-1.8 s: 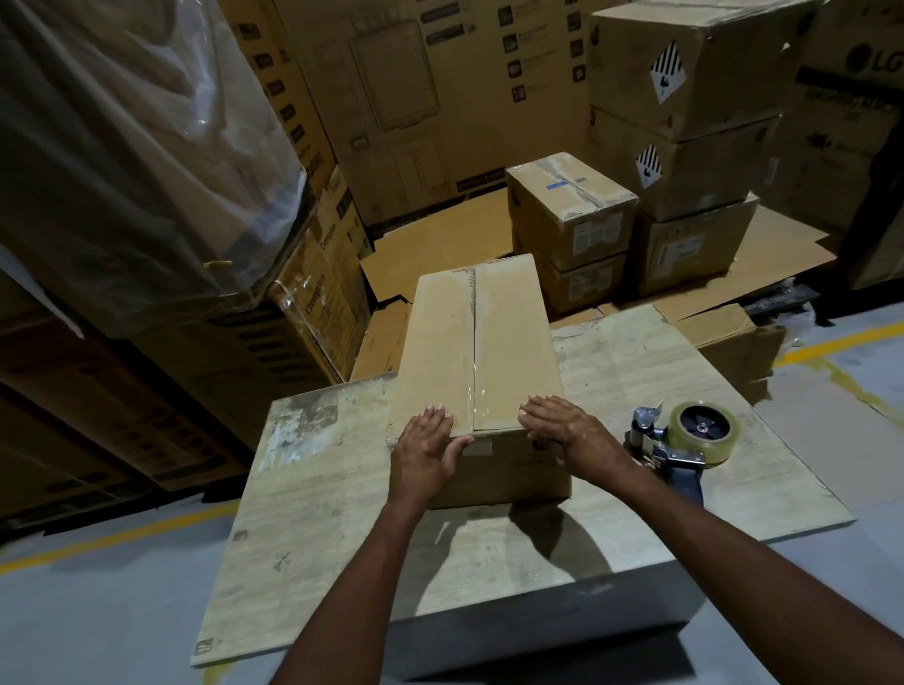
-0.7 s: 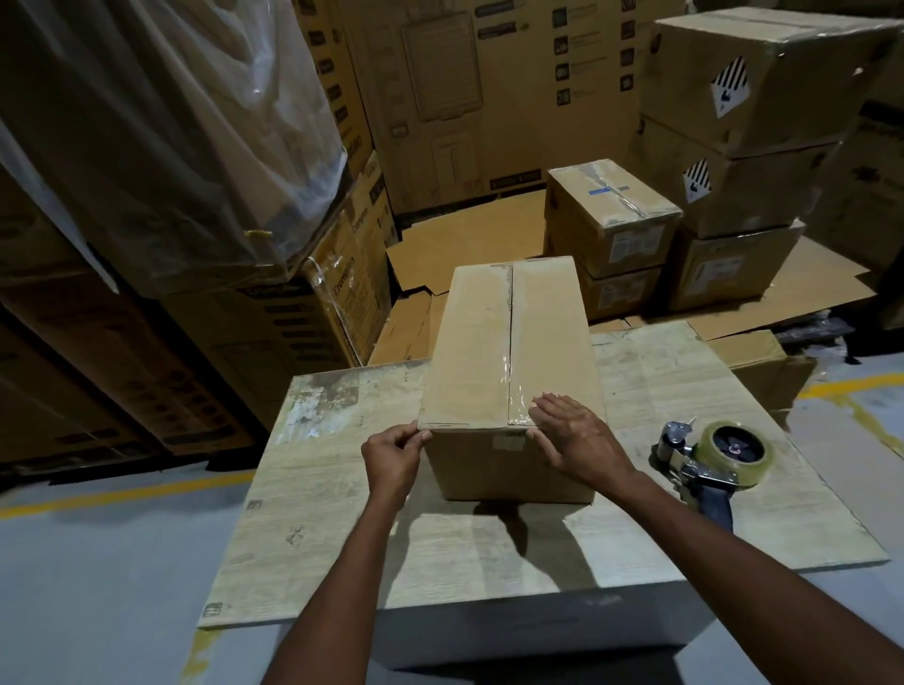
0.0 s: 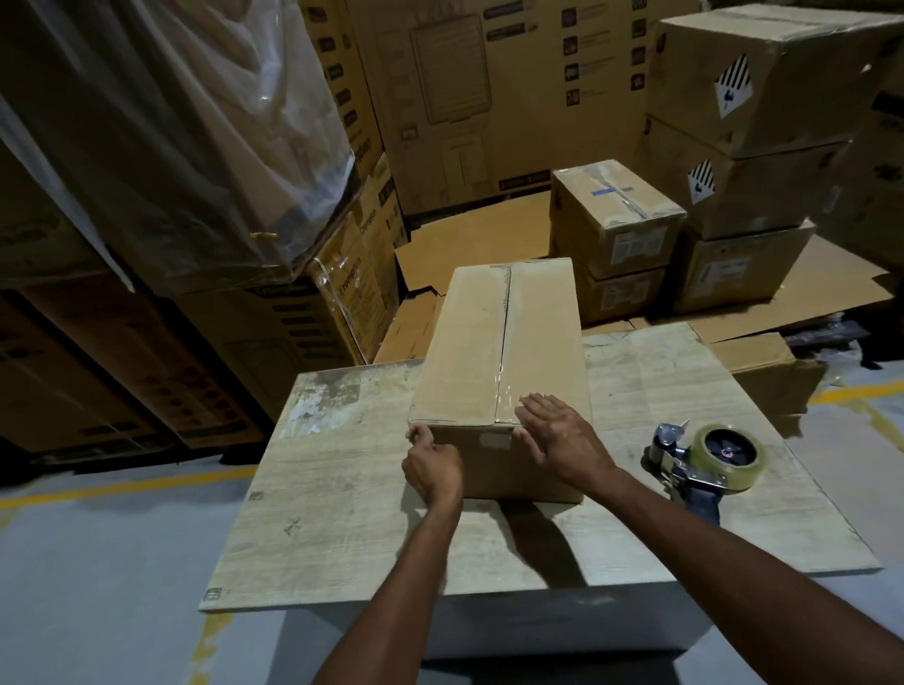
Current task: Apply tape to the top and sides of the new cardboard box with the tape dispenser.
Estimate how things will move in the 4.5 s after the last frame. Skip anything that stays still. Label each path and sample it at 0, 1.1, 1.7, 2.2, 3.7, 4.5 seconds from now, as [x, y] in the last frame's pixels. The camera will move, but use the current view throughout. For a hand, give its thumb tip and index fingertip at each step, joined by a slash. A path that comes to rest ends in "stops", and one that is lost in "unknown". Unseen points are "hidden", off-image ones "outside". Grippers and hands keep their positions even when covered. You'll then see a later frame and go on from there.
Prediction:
plain cardboard box: [501, 376] [501, 376] [501, 376] [501, 376] [474, 383] [432, 393]
left hand: [435, 452]/[427, 423] [396, 463]/[420, 422] [396, 462]/[419, 421] [407, 450]/[420, 422] [546, 453]/[507, 401] [399, 423]/[381, 398]
right hand: [518, 429]/[519, 409] [468, 451]/[452, 427] [580, 448]/[569, 422] [592, 437]/[571, 419] [619, 412]/[586, 378] [527, 390]/[512, 354]

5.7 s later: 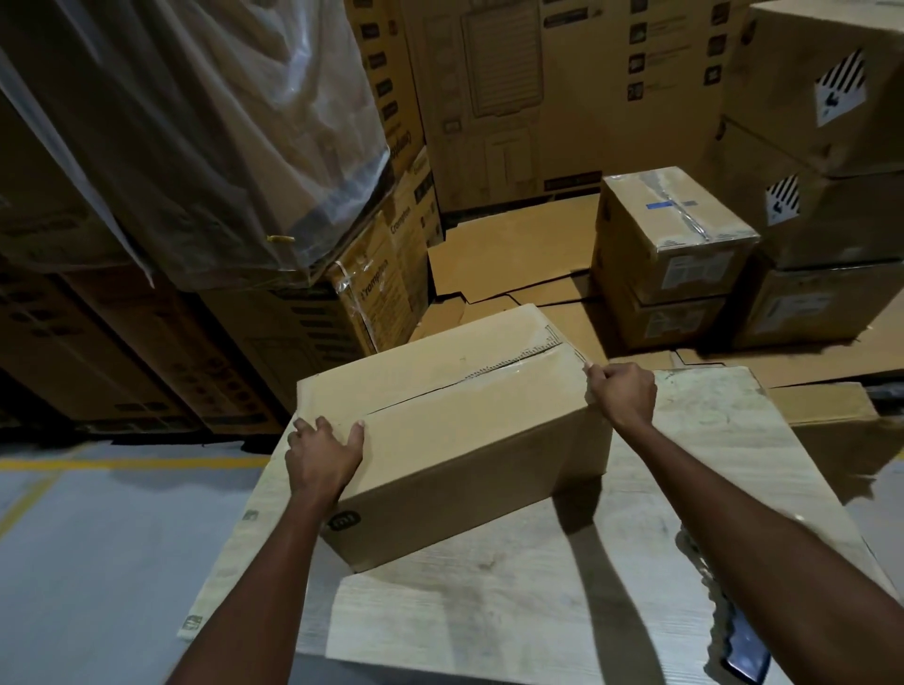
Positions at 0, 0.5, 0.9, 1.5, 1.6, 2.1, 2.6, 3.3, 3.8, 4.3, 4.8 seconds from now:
plain cardboard box: [455, 428] [449, 441] [442, 443] [440, 431] [442, 433] [442, 438] [458, 440] [529, 426] [537, 429] [536, 421] [536, 413]
tape dispenser with clear tape roll: [740, 633] [740, 633] [740, 633] [740, 633] [740, 633] [740, 633] [740, 633] [740, 633] [740, 633] [811, 595] [832, 608]
left hand: [358, 423]/[320, 429] [357, 415]/[325, 401] [471, 456]/[436, 414] [433, 474]/[451, 436] [415, 470]/[445, 434] [518, 540]/[483, 464] [493, 547]/[488, 482] [500, 506]/[490, 448] [659, 506]/[596, 448] [656, 505]/[596, 438] [601, 531]/[564, 452]
right hand: [591, 365]/[594, 388] [592, 407]/[603, 431] [586, 404]/[595, 417] [567, 466]/[583, 474] [551, 475]/[567, 485] [590, 441]/[592, 437] [602, 453]/[590, 404] [631, 541]/[630, 490] [786, 590]/[802, 579] [773, 590]/[723, 600] [770, 579]/[728, 575]

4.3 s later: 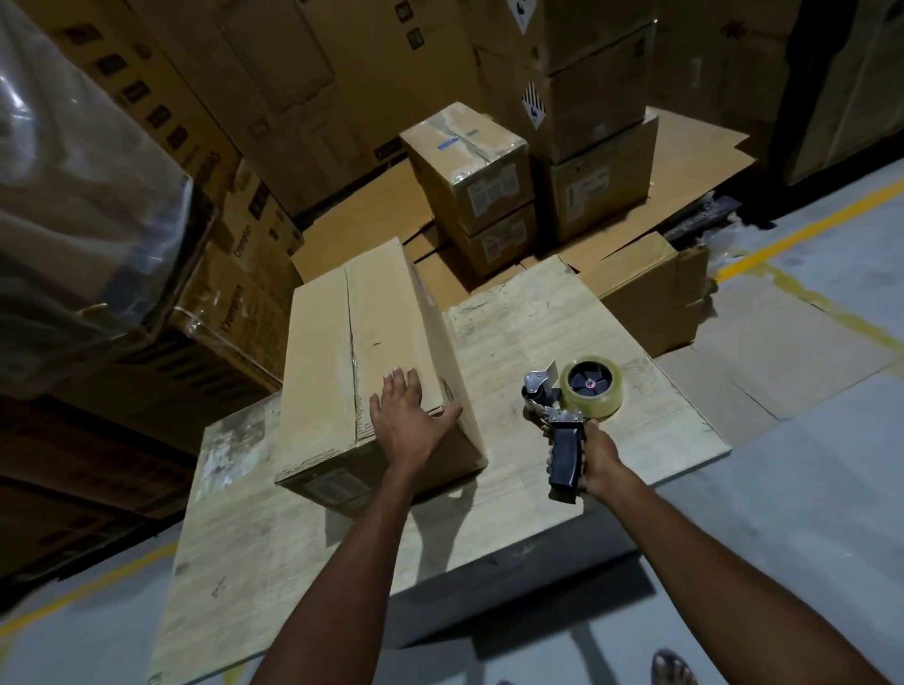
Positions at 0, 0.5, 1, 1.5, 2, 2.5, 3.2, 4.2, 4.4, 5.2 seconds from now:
plain cardboard box: [370, 374] [369, 368] [354, 400] stops
tape dispenser with clear tape roll: [571, 411] [561, 411] [463, 347] [341, 352] [283, 363] [285, 364] [285, 364] [279, 396] [281, 396] [285, 426]
left hand: [459, 398]/[408, 367] [418, 437]/[387, 389] [369, 409]/[362, 376] [307, 396]/[307, 387] [280, 406]/[279, 406] [262, 410]/[275, 400] [253, 409]/[271, 408] [268, 431]/[264, 408] [225, 431]/[221, 423] [221, 449]/[220, 440]
right hand: [584, 420]/[552, 444] [560, 413]/[535, 424] [484, 354]/[466, 393] [370, 347]/[358, 396] [316, 351]/[323, 403] [317, 355]/[326, 405] [315, 354]/[327, 406] [305, 385]/[328, 435] [307, 382]/[331, 434] [313, 410]/[340, 448]

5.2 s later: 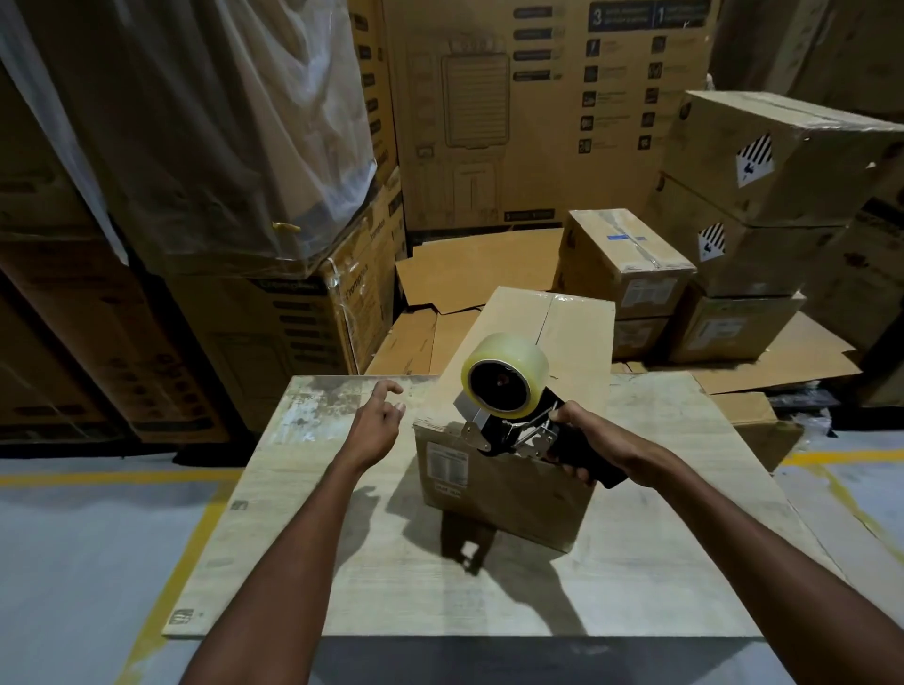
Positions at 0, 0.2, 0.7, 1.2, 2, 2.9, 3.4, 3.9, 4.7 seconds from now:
plain cardboard box: [518, 419] [518, 419] [518, 419] [518, 419] [518, 419] [535, 410] [532, 408] [546, 401] [550, 386]
tape dispenser with clear tape roll: [516, 412] [517, 409] [519, 414] [516, 415] [512, 416] [583, 438] [622, 449] [637, 457] [666, 493]
left hand: [400, 405]/[403, 396] [402, 400]/[405, 391] [409, 416]/[425, 408] [411, 422]/[407, 422] [428, 412]/[416, 416] [480, 426]/[444, 413] [483, 428]/[446, 414] [538, 449]/[483, 418] [552, 453]/[484, 441]
right hand: [553, 410]/[554, 458] [556, 406]/[558, 452] [555, 412]/[557, 450] [553, 413]/[556, 461] [546, 417]/[553, 466] [626, 444]/[638, 489] [679, 451]/[678, 503] [698, 462]/[691, 513] [715, 513]/[716, 562]

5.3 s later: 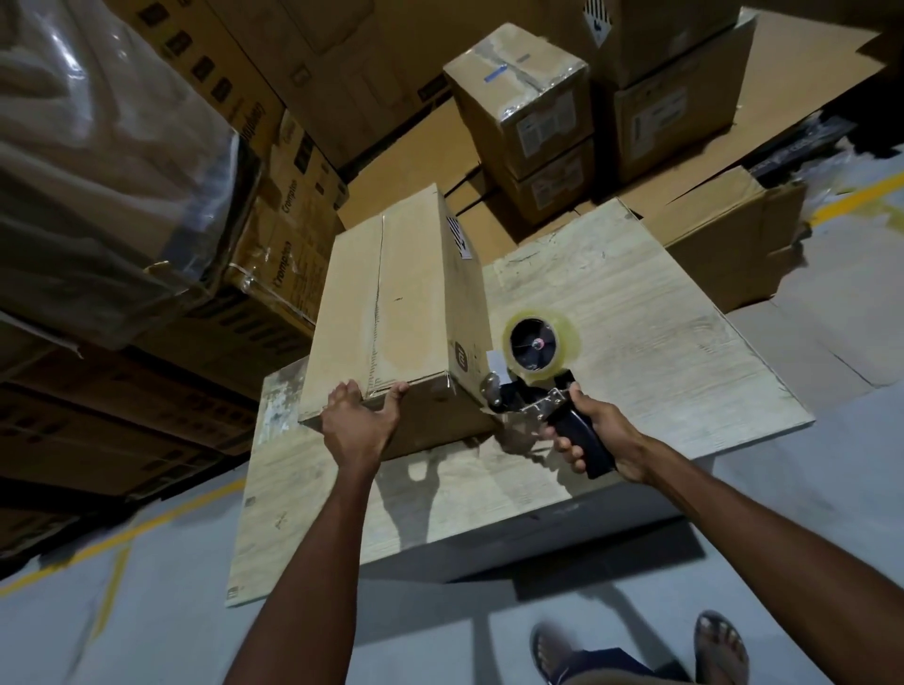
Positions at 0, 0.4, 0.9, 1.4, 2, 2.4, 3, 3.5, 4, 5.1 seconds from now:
tape dispenser with clear tape roll: [538, 383] [585, 366] stops
left hand: [401, 379]/[357, 400] [401, 379]/[354, 393] [400, 377]/[354, 392] [398, 397]/[399, 363] [398, 400]/[399, 362] [400, 400]/[400, 364] [395, 403]/[401, 362] [392, 404]/[399, 361] [375, 410]/[400, 367] [380, 400]/[384, 371]
right hand: [568, 381]/[548, 437] [608, 371]/[568, 404] [611, 378]/[582, 413] [473, 393]/[472, 360] [469, 380]/[476, 382] [442, 378]/[456, 389] [453, 384]/[456, 387] [443, 390]/[448, 386] [437, 393]/[438, 389] [436, 387]/[449, 341]

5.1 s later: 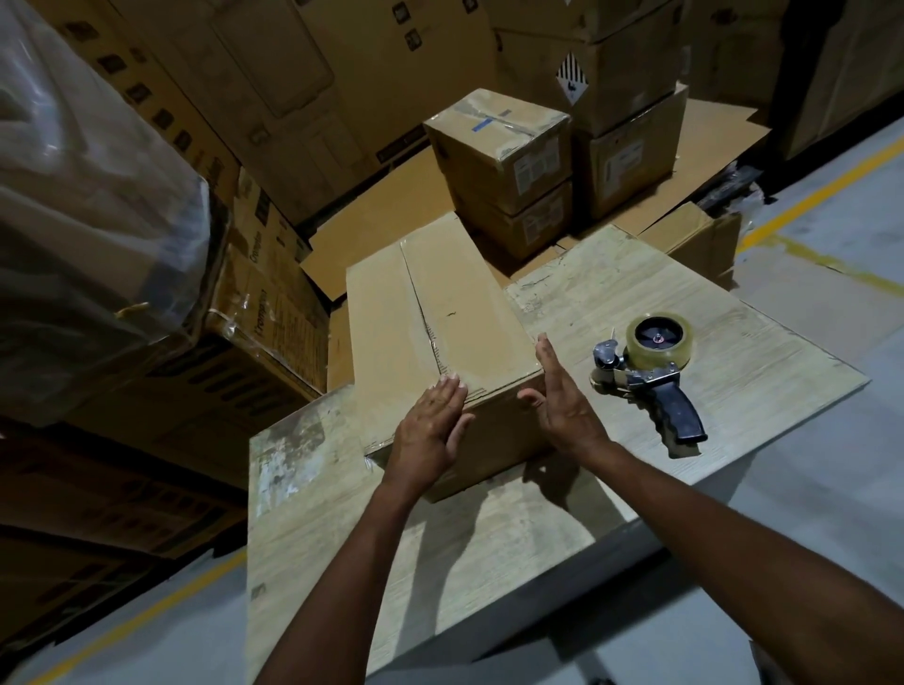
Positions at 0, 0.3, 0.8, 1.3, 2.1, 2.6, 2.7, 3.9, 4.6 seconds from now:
left hand: [469, 415]/[462, 385] [467, 416]/[463, 386] [467, 417]/[463, 387] [401, 449]/[397, 421] [410, 446]/[404, 420] [379, 455]/[352, 452] [379, 457]/[354, 451] [371, 452]/[374, 443] [358, 488]/[369, 441]
right hand: [526, 394]/[539, 341] [508, 395]/[497, 367] [533, 393]/[513, 372] [526, 390]/[515, 372] [478, 416]/[454, 403] [434, 434]/[432, 410] [437, 435]/[434, 409] [444, 435]/[433, 409] [416, 463]/[395, 437]

